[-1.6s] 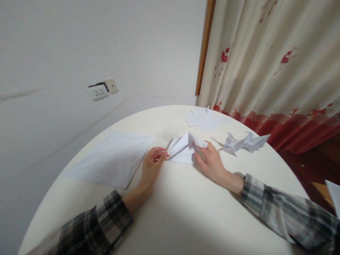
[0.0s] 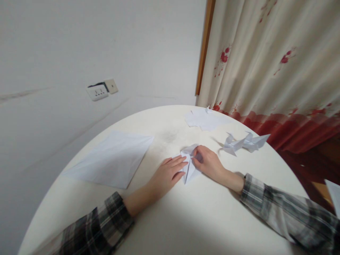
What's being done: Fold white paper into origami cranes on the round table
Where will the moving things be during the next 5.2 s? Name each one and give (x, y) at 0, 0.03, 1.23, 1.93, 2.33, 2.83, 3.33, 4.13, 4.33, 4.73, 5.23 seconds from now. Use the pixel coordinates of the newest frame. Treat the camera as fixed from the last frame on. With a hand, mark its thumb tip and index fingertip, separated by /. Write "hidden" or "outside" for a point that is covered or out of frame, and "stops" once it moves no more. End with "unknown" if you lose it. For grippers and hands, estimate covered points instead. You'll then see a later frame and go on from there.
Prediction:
partly folded white origami paper: (190, 167) (190, 167) (189, 169) (188, 170) (186, 171) (185, 172) (183, 173) (186, 168) (186, 167) (186, 169) (186, 173)
left hand: (183, 172)/(190, 165) (184, 173)/(190, 165) (187, 192)/(190, 166) (184, 176)/(186, 167) (180, 170)/(183, 164) (178, 169)/(178, 169) (177, 165)/(179, 166) (179, 175)/(184, 163) (178, 182)/(183, 163) (178, 170)/(182, 163) (178, 165)/(178, 168)
right hand: (196, 159)/(195, 157) (195, 159)/(195, 157) (194, 159)/(193, 156) (193, 161)/(191, 158) (192, 162)/(190, 160) (191, 163)/(189, 162) (191, 165)/(188, 164) (194, 159)/(192, 159) (194, 158)/(192, 159) (193, 159)/(191, 160) (192, 163)/(189, 164)

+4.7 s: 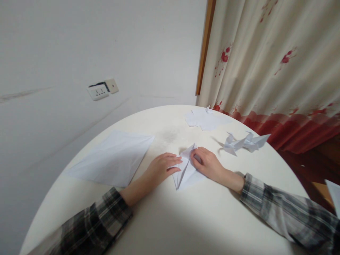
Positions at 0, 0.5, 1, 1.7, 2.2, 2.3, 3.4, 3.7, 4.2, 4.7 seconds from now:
partly folded white origami paper: (186, 169) (186, 172) (186, 172) (187, 176) (187, 178) (187, 178) (187, 180) (189, 184) (189, 185) (189, 187)
left hand: (179, 169)/(183, 163) (178, 165)/(179, 168) (176, 163)/(177, 157) (175, 165)/(179, 161) (178, 165)/(177, 167) (178, 165)/(176, 168) (179, 166)/(173, 170) (182, 170)/(175, 175) (185, 167)/(184, 170) (187, 166)/(185, 170)
right hand: (194, 159)/(191, 159) (192, 163)/(190, 164) (192, 164)/(189, 163) (194, 164)/(189, 167) (194, 162)/(195, 165) (194, 163)/(196, 165) (186, 168)/(195, 158) (186, 172)/(187, 155) (184, 170)/(186, 157) (184, 173)/(183, 159)

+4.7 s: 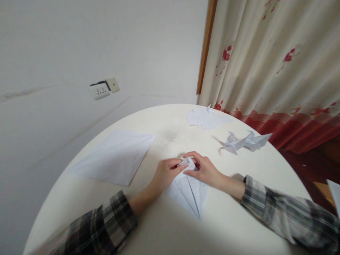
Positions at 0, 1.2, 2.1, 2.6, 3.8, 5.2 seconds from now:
partly folded white origami paper: (189, 188) (186, 204) stops
left hand: (187, 166)/(186, 171) (187, 173)/(179, 181) (190, 174)/(181, 181) (190, 175)/(182, 182) (188, 169)/(181, 180) (188, 169)/(179, 179)
right hand: (184, 174)/(183, 159) (184, 173)/(187, 169) (190, 162)/(189, 169) (194, 158)/(189, 170) (194, 157)/(191, 171) (195, 158)/(187, 167)

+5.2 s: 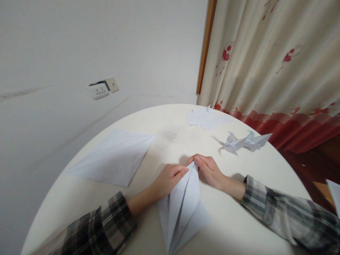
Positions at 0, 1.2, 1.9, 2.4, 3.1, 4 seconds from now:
left hand: (188, 169)/(179, 179) (189, 171)/(184, 179) (189, 172)/(178, 181) (190, 174)/(181, 182) (189, 171)/(180, 180) (182, 163)/(183, 172)
right hand: (195, 158)/(187, 167) (188, 165)/(186, 168) (188, 168)/(182, 167) (193, 162)/(182, 168) (186, 167)/(186, 168) (188, 166)/(189, 166)

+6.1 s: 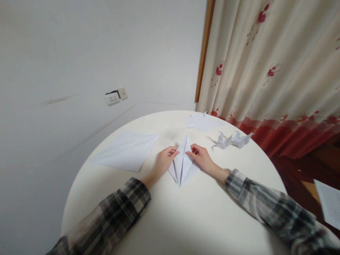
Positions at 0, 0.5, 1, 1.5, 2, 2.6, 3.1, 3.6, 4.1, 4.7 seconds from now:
partly folded white origami paper: (183, 162) (182, 163) (186, 171) (186, 171) (187, 176) (187, 175) (189, 174) (190, 169) stops
left hand: (180, 151)/(179, 152) (177, 155)/(176, 154) (181, 170)/(180, 164) (182, 165)/(179, 165) (182, 171)/(182, 161) (181, 169)/(186, 168) (190, 174)/(190, 166) (186, 176)/(188, 164) (189, 182)/(189, 165) (190, 184)/(188, 164)
right hand: (187, 153)/(188, 153) (189, 154)/(190, 156) (190, 162)/(191, 160) (188, 167)/(189, 160) (189, 174)/(190, 159) (192, 167)/(189, 166) (193, 165)/(189, 163) (195, 165)/(193, 157) (198, 163)/(197, 160) (198, 163)/(196, 159)

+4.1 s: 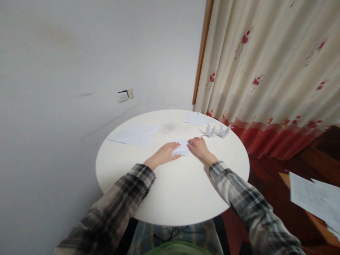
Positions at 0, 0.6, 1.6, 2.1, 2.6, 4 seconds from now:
left hand: (180, 156)/(181, 146) (181, 157)/(181, 145) (182, 157)/(180, 146) (182, 157)/(180, 145) (182, 154)/(179, 145) (181, 147)/(182, 146)

